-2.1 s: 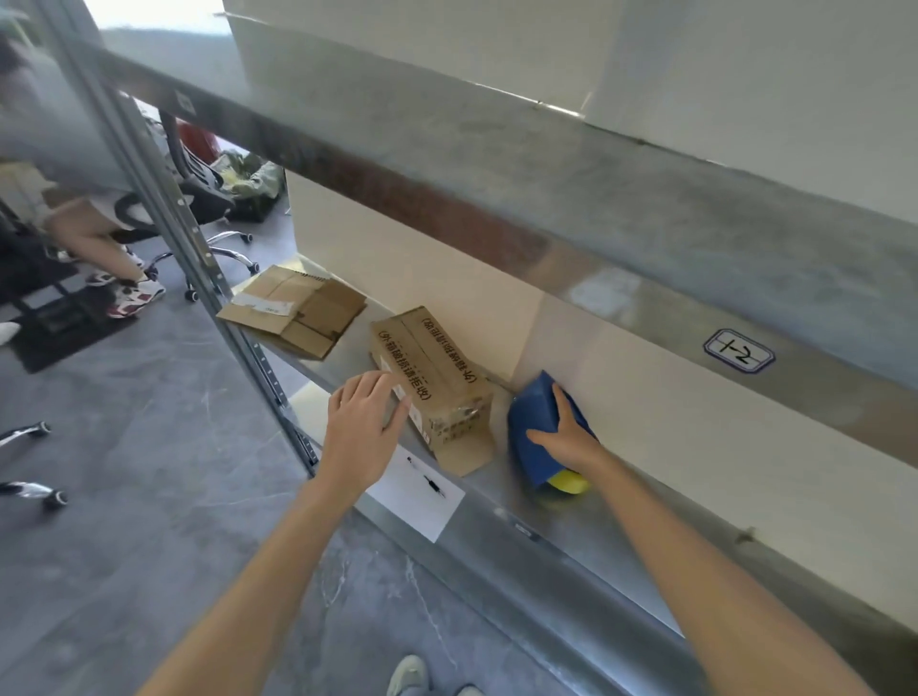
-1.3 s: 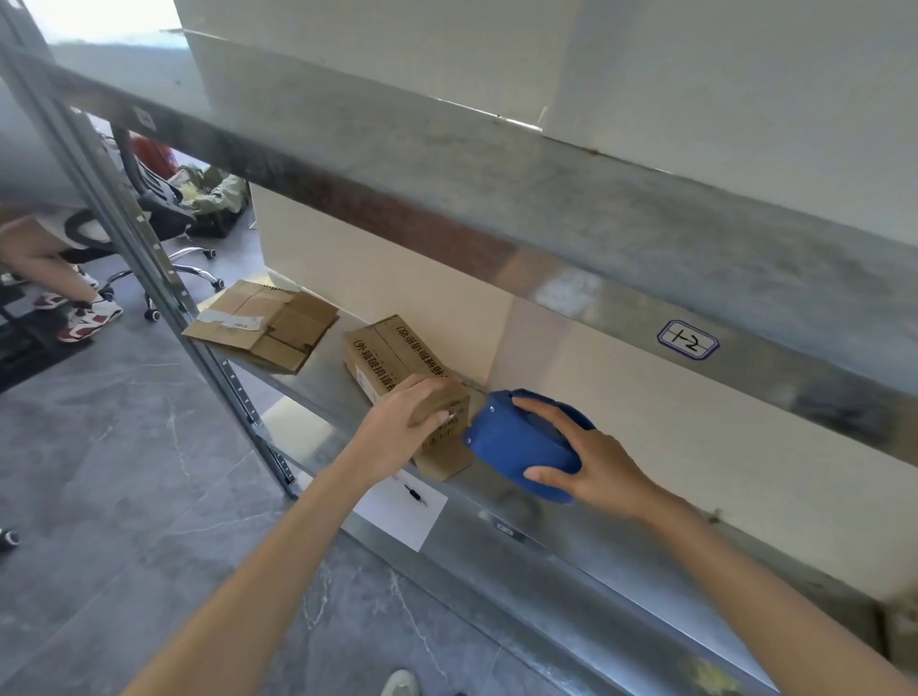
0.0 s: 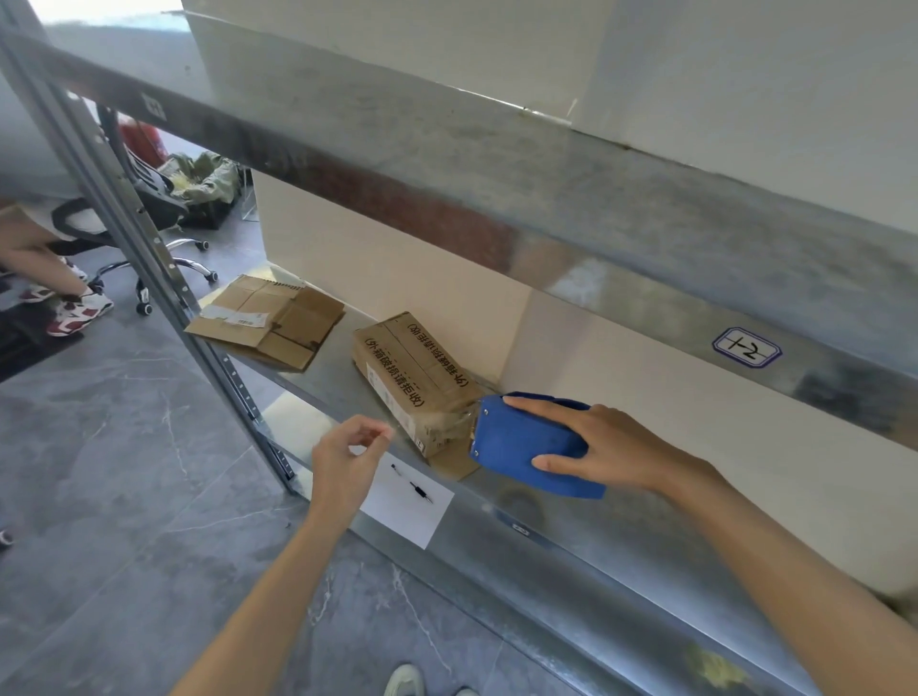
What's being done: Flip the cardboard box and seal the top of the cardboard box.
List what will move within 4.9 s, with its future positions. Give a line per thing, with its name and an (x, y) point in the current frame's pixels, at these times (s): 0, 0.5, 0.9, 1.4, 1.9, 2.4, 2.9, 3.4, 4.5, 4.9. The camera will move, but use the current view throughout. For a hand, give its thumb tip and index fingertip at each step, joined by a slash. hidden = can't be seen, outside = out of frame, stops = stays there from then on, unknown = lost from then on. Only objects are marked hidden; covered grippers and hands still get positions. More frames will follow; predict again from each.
small cardboard box with black printed text: (416, 382) (416, 382) (416, 382) (421, 372) (420, 380) (419, 380) (417, 393) stops
blue tape dispenser: (538, 445) (531, 440) (527, 434) (528, 419) (528, 407) (528, 407) (504, 427) (483, 433) (509, 436) (511, 440)
left hand: (390, 433)/(391, 437) (412, 428)/(402, 436) (423, 420)/(409, 430) (442, 420)/(442, 382) (424, 416)/(434, 393) (445, 441)/(434, 405) (430, 455)/(425, 419) (402, 458)/(404, 424) stops
right hand: (532, 456)/(507, 393) (527, 455)/(505, 395) (525, 452)/(505, 392) (529, 438)/(509, 381) (531, 433)/(509, 375) (533, 435)/(508, 377) (506, 449)/(478, 397) (480, 448)/(445, 413) (492, 441)/(474, 392) (503, 448)/(505, 393)

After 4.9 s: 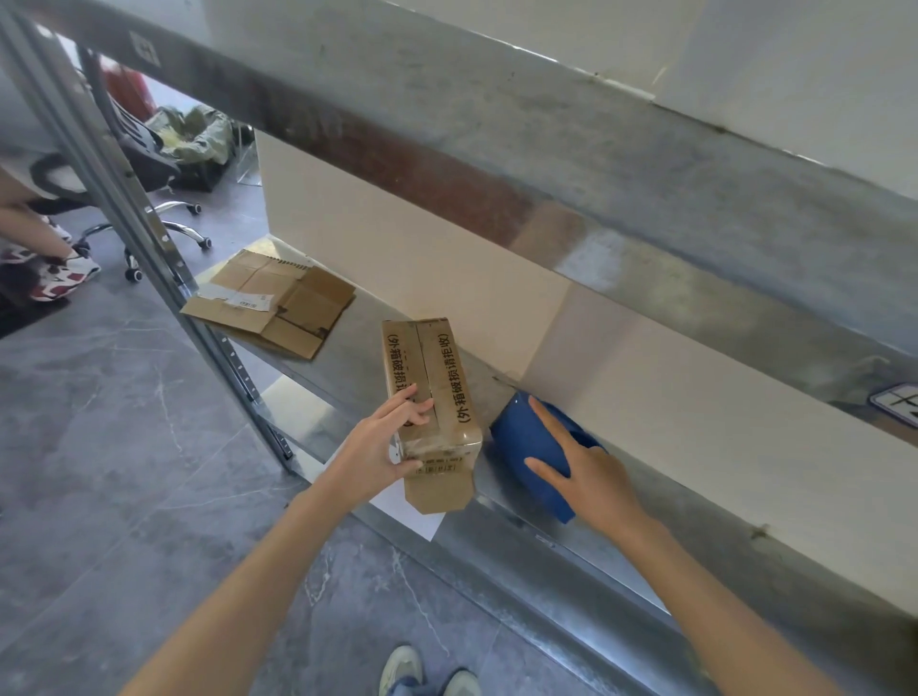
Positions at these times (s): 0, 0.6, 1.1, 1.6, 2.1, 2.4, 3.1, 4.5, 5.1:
blue tape dispenser: (546, 453) (559, 444) (570, 445) stops
left hand: (424, 464)/(430, 424) (434, 457)/(434, 419) (446, 451)/(433, 418) (450, 436)/(436, 417) (429, 424)/(437, 413) (413, 433)/(434, 415) (404, 428)/(433, 411) (444, 450)/(434, 413) (455, 438)/(435, 415)
right hand: (531, 456)/(536, 398) (541, 448)/(552, 402) (480, 448)/(479, 392) (458, 435)/(463, 403) (476, 412)/(465, 399) (492, 412)/(466, 400) (494, 413)/(469, 393) (478, 443)/(465, 393) (461, 440)/(464, 399)

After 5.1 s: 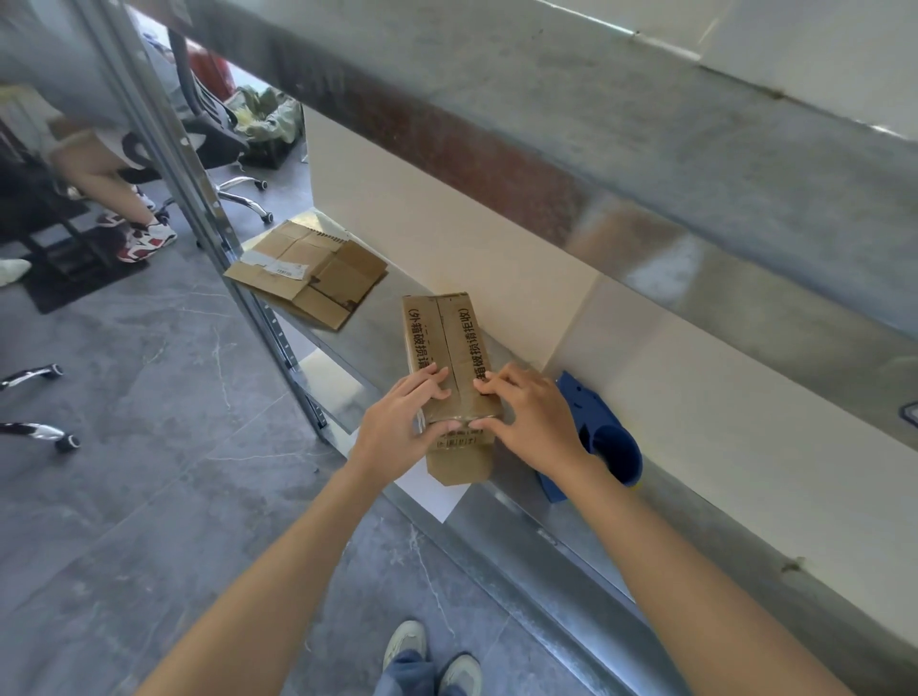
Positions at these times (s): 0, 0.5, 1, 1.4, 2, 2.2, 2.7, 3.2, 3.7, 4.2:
small cardboard box with black printed text: (450, 370) (447, 372) (431, 363) (408, 351) (398, 355) (396, 356) (374, 338) (364, 342) (392, 340) (447, 358)
blue tape dispenser: (591, 436) (591, 436) (591, 436) (591, 436) (591, 436) (591, 436) (591, 436) (591, 436) (591, 436) (571, 436)
left hand: (462, 420)/(447, 396) (447, 437)/(450, 385) (410, 365)/(433, 299) (391, 359)/(401, 310) (355, 373)/(399, 309) (344, 374)/(394, 312) (323, 388)/(364, 310) (335, 398)/(350, 337) (392, 408)/(383, 367) (444, 411)/(438, 378)
right hand: (469, 424)/(478, 383) (465, 421)/(475, 381) (474, 422)/(474, 380) (423, 394)/(498, 377) (438, 412)/(492, 362) (447, 408)/(488, 360) (424, 389)/(474, 349) (323, 410)/(401, 339) (449, 397)/(432, 353) (570, 397)/(570, 377)

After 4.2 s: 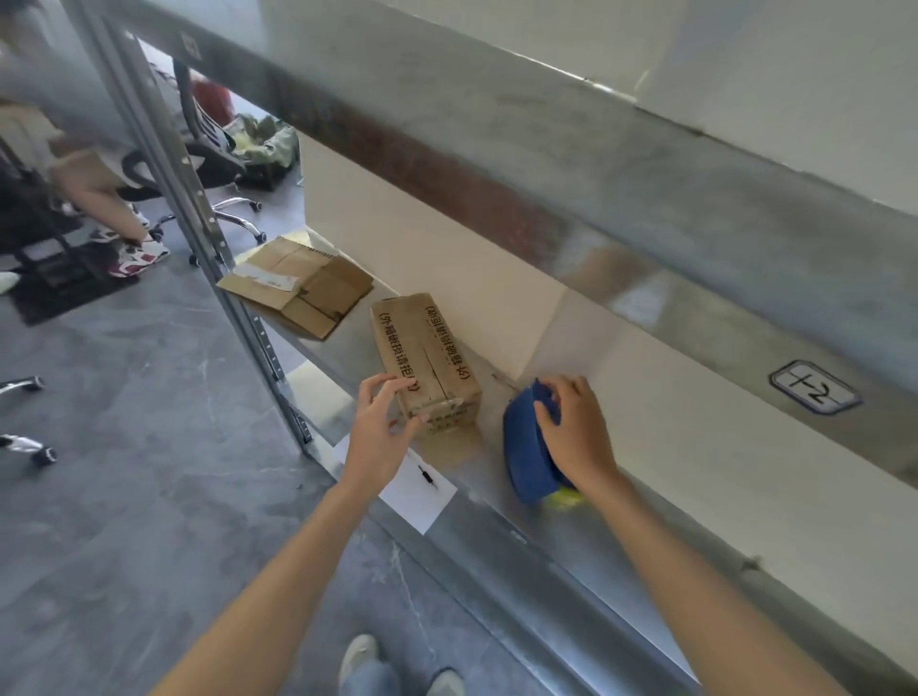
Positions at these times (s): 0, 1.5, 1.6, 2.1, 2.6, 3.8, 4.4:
blue tape dispenser: (545, 442) (550, 443) (552, 443) (554, 432) (520, 444) (498, 453) (520, 443)
left hand: (422, 414)/(417, 382) (411, 409)/(417, 385) (407, 410)/(416, 384) (414, 395)/(430, 371) (444, 409)/(482, 382) (425, 410)/(424, 401) (413, 398)/(410, 373)
right hand: (541, 402)/(542, 384) (535, 460)/(558, 396) (538, 461)/(556, 395) (543, 445)/(561, 381) (510, 473)/(507, 396) (490, 466)/(476, 393) (507, 445)/(497, 381)

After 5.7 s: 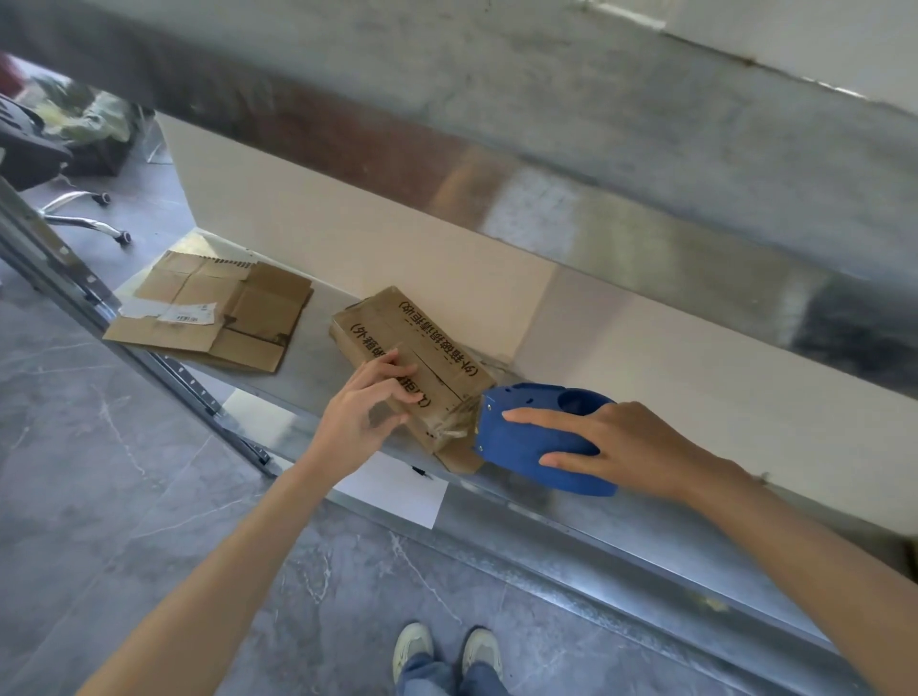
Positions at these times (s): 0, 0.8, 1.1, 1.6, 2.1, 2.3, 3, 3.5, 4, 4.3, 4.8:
small cardboard box with black printed text: (412, 367) (406, 367) (407, 365) (410, 368) (410, 370) (409, 387) (398, 390) (396, 390) (394, 389) (398, 389) (408, 384)
blue tape dispenser: (546, 436) (537, 436) (537, 436) (543, 437) (551, 445) (537, 460) (558, 442) (566, 435) (510, 428) (541, 424) (562, 421)
left hand: (414, 420)/(414, 404) (425, 430)/(418, 405) (420, 423)/(413, 405) (410, 415)/(414, 403) (452, 439)/(437, 388) (430, 456)/(421, 408) (394, 462)/(400, 416) (393, 461)/(395, 418) (393, 461)/(395, 417) (399, 463)/(397, 417) (414, 461)/(407, 416)
right hand: (543, 444)/(517, 403) (540, 445)/(512, 401) (541, 447)/(514, 404) (540, 446)/(513, 405) (537, 465)/(504, 406) (531, 479)/(485, 427) (548, 451)/(508, 407) (538, 436)/(508, 382) (473, 435)/(450, 382) (518, 434)/(522, 367) (543, 425)/(549, 379)

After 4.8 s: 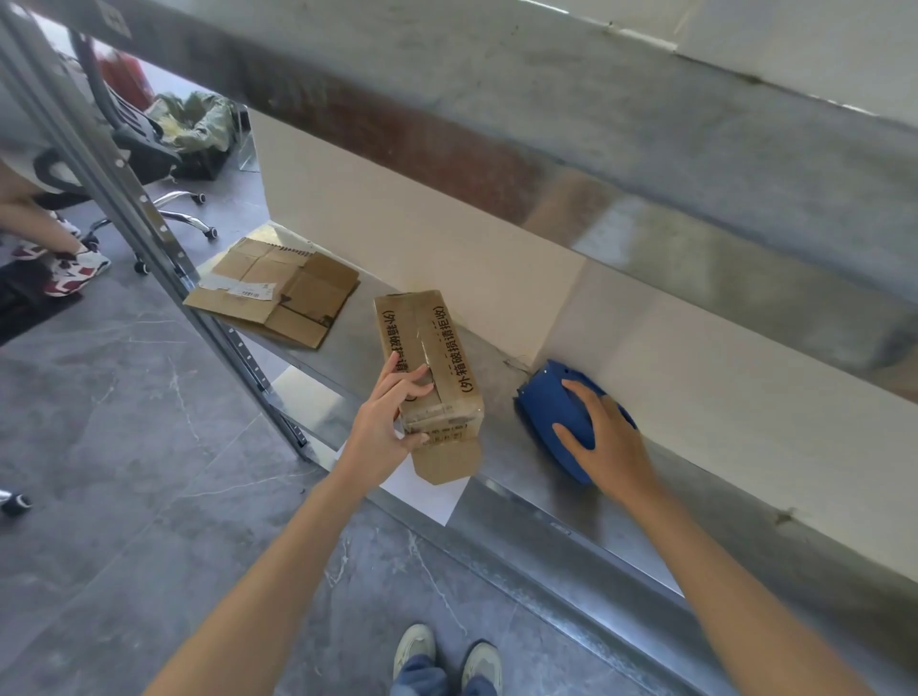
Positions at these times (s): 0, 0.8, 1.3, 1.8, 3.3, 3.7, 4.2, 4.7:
left hand: (427, 441)/(426, 398) (436, 424)/(427, 393) (418, 407)/(429, 393) (408, 409)/(427, 386) (406, 394)/(412, 374) (430, 411)/(429, 369) (434, 422)/(428, 381) (443, 422)/(430, 387)
right hand: (555, 425)/(566, 382) (460, 419)/(456, 380) (457, 400)/(454, 382) (474, 393)/(463, 378) (466, 385)/(458, 364) (466, 416)/(458, 376) (456, 426)/(458, 382) (446, 417)/(458, 385)

